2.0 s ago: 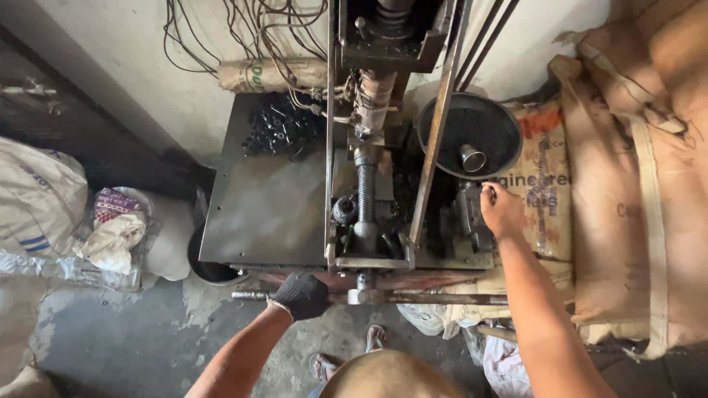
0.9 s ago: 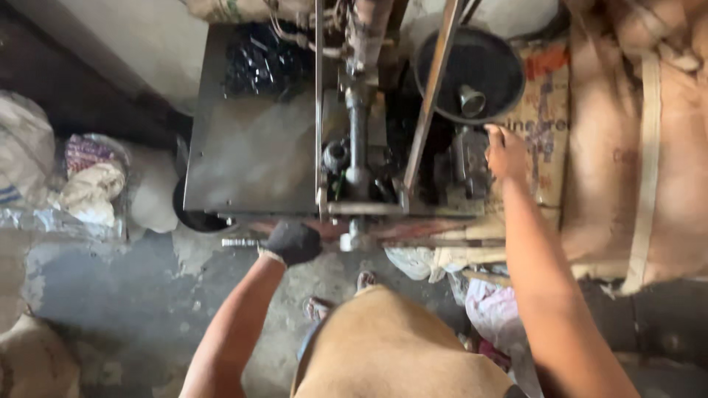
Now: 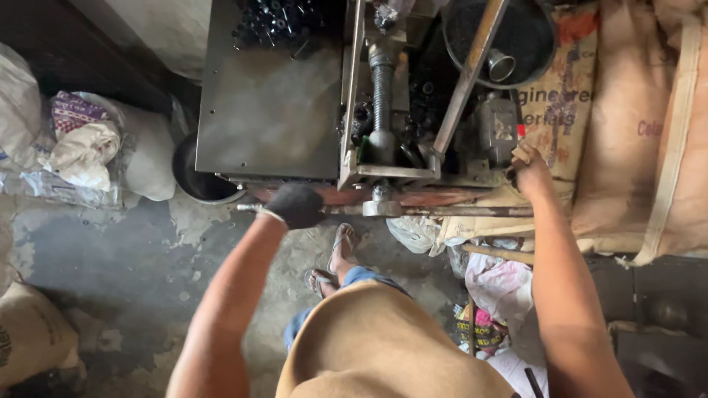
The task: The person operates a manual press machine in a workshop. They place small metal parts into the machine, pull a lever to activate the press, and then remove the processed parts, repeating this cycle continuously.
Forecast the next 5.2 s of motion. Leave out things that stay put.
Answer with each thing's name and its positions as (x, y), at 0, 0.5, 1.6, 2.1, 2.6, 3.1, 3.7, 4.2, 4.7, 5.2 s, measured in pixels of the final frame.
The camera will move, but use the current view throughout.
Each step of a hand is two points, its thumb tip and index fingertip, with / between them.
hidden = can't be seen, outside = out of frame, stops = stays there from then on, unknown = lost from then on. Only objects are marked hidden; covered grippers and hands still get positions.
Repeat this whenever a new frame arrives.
steel screw crank bar: (382, 209) (385, 221) (391, 219) (402, 219) (390, 196) (416, 226) (404, 207) (382, 166) stops
black-handled control lever: (515, 168) (521, 123) (527, 147) stops
left hand: (324, 214)/(322, 207) (284, 214)/(277, 212) (287, 212)/(278, 207) (292, 213)/(283, 214) (325, 212)/(334, 200) (258, 169)/(264, 161) (258, 168)/(264, 162) (345, 73)/(342, 57) (363, 39)/(345, 25) (290, 92)/(280, 59)
right hand: (515, 158)/(522, 144) (519, 121)/(516, 110) (599, 85)/(611, 75) (618, 197)/(583, 200) (480, 186)/(474, 175) (304, 217)/(317, 208) (572, 203)/(568, 184) (429, 16)/(431, 17) (410, 58)/(409, 65) (387, 126)/(388, 118)

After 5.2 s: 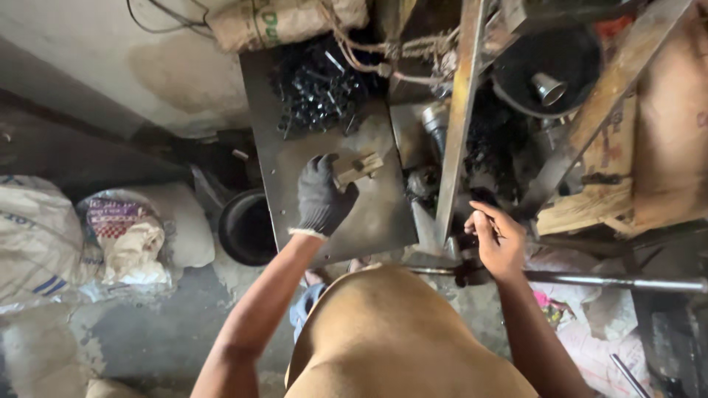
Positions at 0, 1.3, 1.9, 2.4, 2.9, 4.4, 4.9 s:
mold half with guide pins: (361, 171) (376, 206) (350, 215) (307, 223) (307, 226) (308, 227) (310, 217)
square mold half with cavities: (357, 163) (379, 213) (358, 198) (358, 198) (358, 198) (354, 201) (340, 222)
black molded ring cluster: hidden hidden (366, 202) (355, 195) (349, 119) hidden hidden
left hand: (351, 183)/(333, 152) (380, 226)/(384, 174) (358, 240)/(344, 185) (320, 255)/(274, 199) (321, 254)/(285, 199) (322, 253)/(287, 204) (316, 247)/(299, 193)
right hand: (476, 212)/(472, 200) (473, 204)/(477, 199) (475, 210)/(476, 204) (368, 193)/(378, 188) (363, 144)/(366, 145) (381, 211)/(349, 178) (342, 252)/(324, 202)

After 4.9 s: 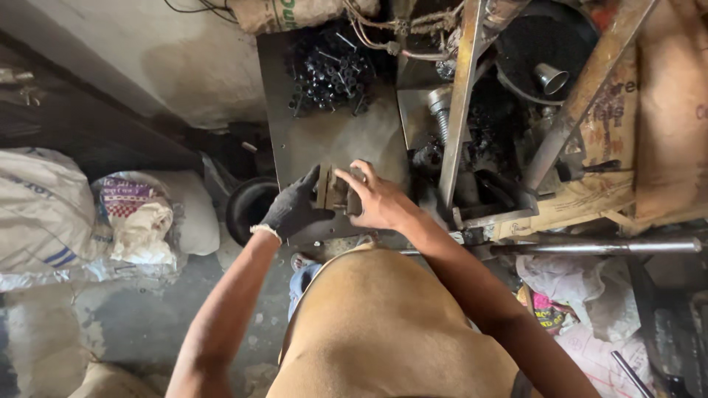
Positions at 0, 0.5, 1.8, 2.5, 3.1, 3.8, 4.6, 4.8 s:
steel screw crank bar: (509, 249) (509, 249) (509, 249) (504, 237) (452, 275) (489, 242) (455, 256) (452, 257)
mold half with guide pins: (325, 188) (351, 180) (424, 79) hidden hidden hidden hidden hidden
square mold half with cavities: (354, 192) (361, 187) (425, 77) hidden hidden hidden hidden hidden
left hand: (330, 217)/(315, 165) (361, 195)/(340, 174) (422, 89)/(414, 86) (405, 124)/(402, 108) (332, 216)/(331, 203) (409, 267)/(412, 235) (363, 264)/(349, 267) (368, 275)/(352, 276)
right hand: (354, 220)/(340, 170) (434, 208)/(437, 197) (493, 179)/(496, 176) (535, 200)/(542, 186) (444, 250)/(442, 243) (689, 218)/(684, 217) (617, 214)/(613, 208) (601, 208)/(593, 205)

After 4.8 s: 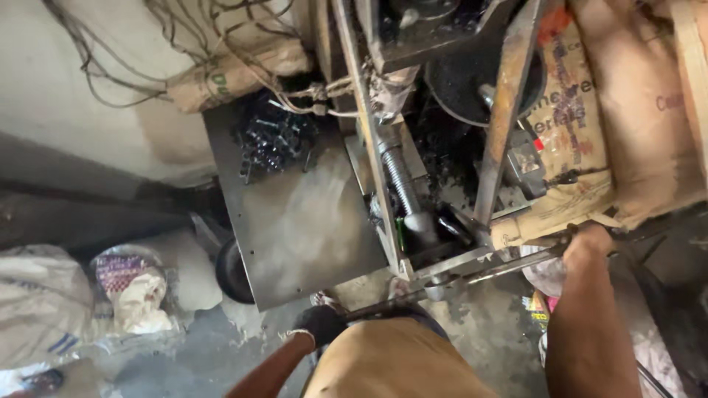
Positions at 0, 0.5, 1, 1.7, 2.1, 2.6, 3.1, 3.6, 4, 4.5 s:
steel screw crank bar: (445, 287) (446, 284) (429, 286) (432, 293) (440, 297) stops
black-handled control lever: (563, 177) (563, 177) (569, 181) (519, 152) (525, 153) (531, 155) (532, 153) (535, 154) stops
left hand: (349, 328)/(336, 330) (384, 316)/(372, 314) (388, 307)/(385, 308) (400, 313)/(390, 316) (409, 319)/(398, 318) (404, 316)/(393, 317) (406, 316)/(393, 319) (407, 314)/(394, 318) stops
right hand: (590, 220)/(582, 216) (589, 215)/(577, 213) (569, 186)/(572, 178) (521, 153)/(517, 146) (527, 155)/(520, 148) (529, 154)/(524, 148) (530, 151)/(524, 146) (533, 149)/(526, 143) stops

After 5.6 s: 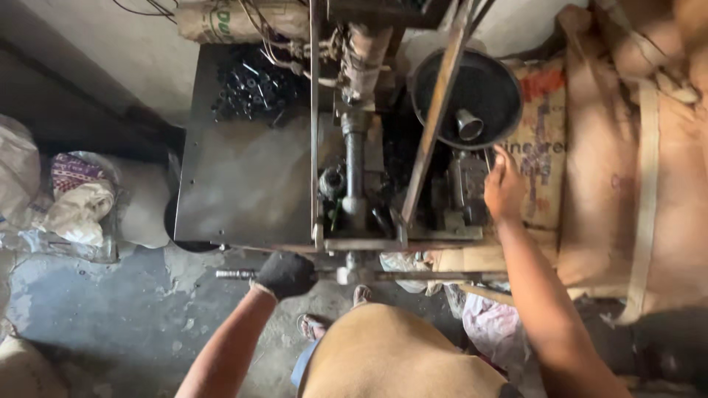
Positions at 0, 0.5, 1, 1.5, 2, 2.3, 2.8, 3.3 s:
black-handled control lever: (494, 161) (486, 217) (486, 234) (498, 231) (499, 233) (495, 233) (513, 219) (513, 219)
small steel cup: (468, 124) (468, 124) (468, 124) (468, 124) (468, 124) (468, 124) (468, 124) (480, 105)
left hand: (313, 274)/(303, 278) (314, 277)/(305, 274) (310, 277)/(304, 271) (291, 276)/(280, 274) (294, 276)/(283, 275) stops
right hand: (499, 157)/(496, 146) (480, 213)/(484, 196) (480, 227)/(489, 201) (490, 223)/(491, 204) (493, 225)/(492, 207) (492, 222)/(495, 205) (509, 160)/(499, 154) (477, 115)/(481, 111)

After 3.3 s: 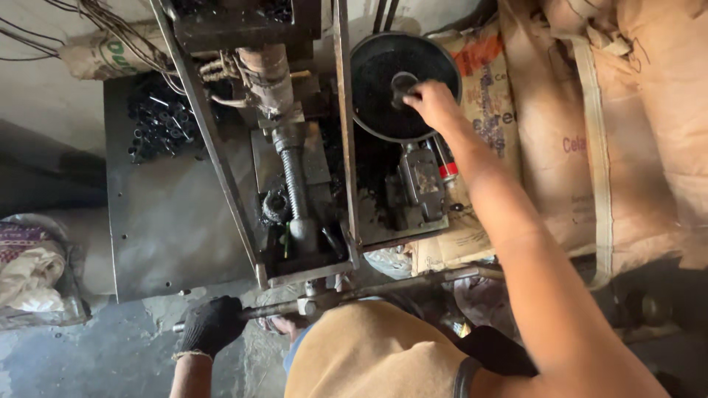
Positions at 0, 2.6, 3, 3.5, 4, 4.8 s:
steel screw crank bar: (319, 303) (331, 275) (331, 278) (338, 286) (335, 279) (336, 285)
black-handled control lever: (455, 208) (455, 208) (445, 185) (434, 158) (441, 146) (449, 148)
small steel cup: (405, 88) hidden (424, 102) (410, 103) stops
left hand: (247, 314)/(237, 318) (248, 304)/(238, 296) (248, 302)/(237, 301) (245, 290)/(237, 290) (246, 298)/(240, 298) (244, 309)/(238, 305)

